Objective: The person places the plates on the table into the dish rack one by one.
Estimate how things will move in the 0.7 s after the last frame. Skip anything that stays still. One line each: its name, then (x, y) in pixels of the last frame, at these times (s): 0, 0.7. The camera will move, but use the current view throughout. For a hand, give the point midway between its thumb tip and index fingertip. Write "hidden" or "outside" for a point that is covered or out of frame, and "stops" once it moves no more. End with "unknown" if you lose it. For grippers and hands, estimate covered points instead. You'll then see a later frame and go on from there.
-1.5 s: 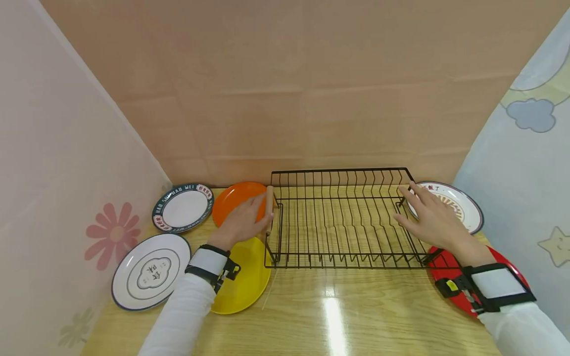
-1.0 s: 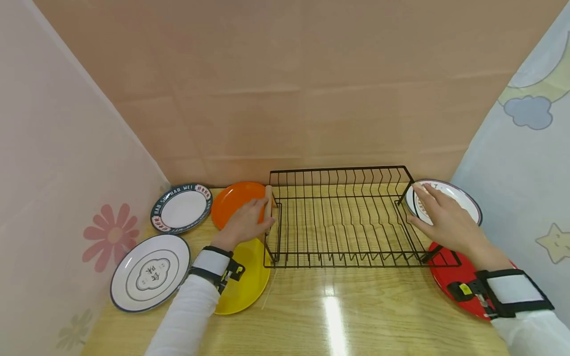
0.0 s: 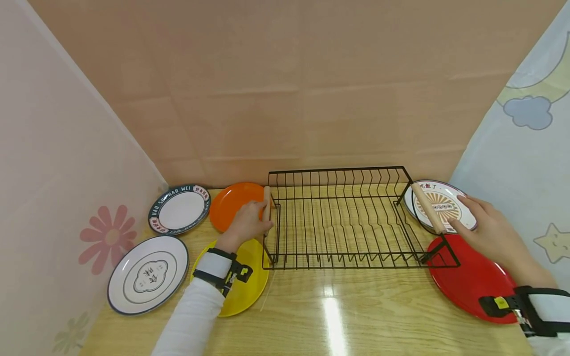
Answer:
right hand: (465, 210) (473, 221)

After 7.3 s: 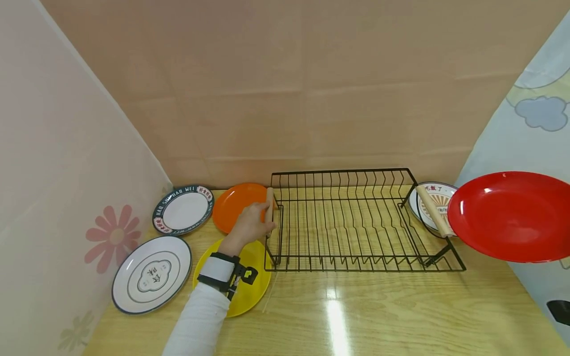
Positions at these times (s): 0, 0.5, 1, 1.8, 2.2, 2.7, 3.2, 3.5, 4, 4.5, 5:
red plate: hidden hidden hidden (457, 193) (445, 194) (440, 197) (435, 199) (433, 200) (431, 201) (428, 206) (425, 210)

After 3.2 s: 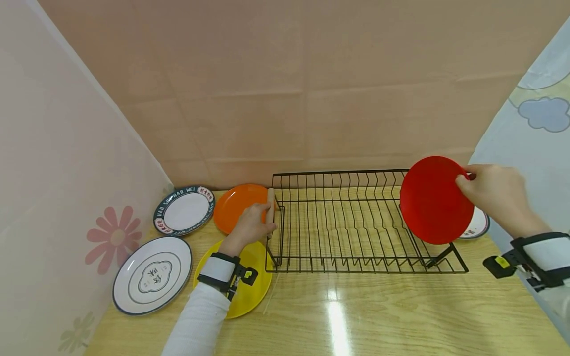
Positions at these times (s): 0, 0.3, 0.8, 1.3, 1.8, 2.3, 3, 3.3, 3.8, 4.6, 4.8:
red plate: (437, 200) (435, 201) (433, 202) (430, 207) (427, 211) (426, 211) (422, 210) (419, 210) (417, 211) (413, 212) (413, 212)
right hand: (474, 174) (470, 174) (465, 176) (459, 182) (455, 185) (451, 182) (443, 179) (436, 179) (432, 180) (420, 182) (419, 182)

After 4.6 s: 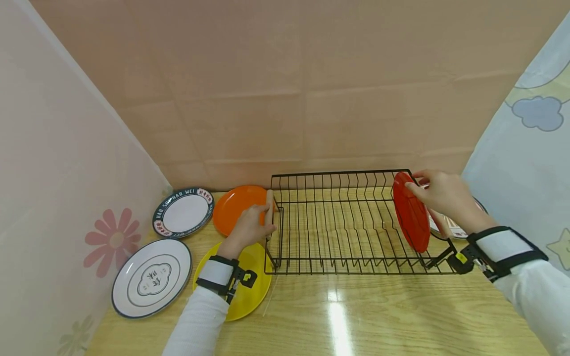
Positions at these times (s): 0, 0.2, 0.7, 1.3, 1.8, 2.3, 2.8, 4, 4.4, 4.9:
right hand: (418, 181) (417, 182) (427, 181) (450, 192) (466, 207) (467, 223) (458, 229) (451, 229) (446, 230) (450, 225)

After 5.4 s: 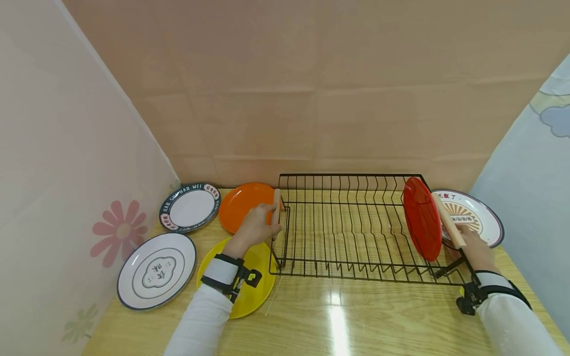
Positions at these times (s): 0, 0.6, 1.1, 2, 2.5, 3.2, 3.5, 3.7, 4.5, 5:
white plate with orange sunburst: (463, 218) (464, 218) (467, 218) (469, 220) (483, 214) (487, 198) (486, 196) (491, 191) (489, 188) (475, 193)
right hand: (466, 231) (466, 236) (469, 235) (477, 235) (490, 231) (498, 220) (497, 219) (502, 219) (508, 219) (497, 228)

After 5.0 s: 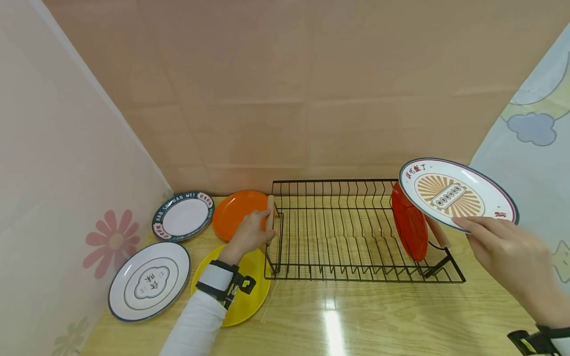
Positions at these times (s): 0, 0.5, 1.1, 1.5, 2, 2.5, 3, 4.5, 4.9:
white plate with orange sunburst: (455, 196) (428, 199) (390, 206) (368, 212) (346, 223) (331, 234) (320, 236) stops
left hand: (277, 222) (276, 220) (278, 217) (286, 216) (299, 220) (295, 225) (285, 231) (281, 235) (282, 235)
right hand: (476, 228) (451, 232) (414, 240) (394, 245) (370, 256) (354, 265) (343, 266) (367, 235) (366, 229)

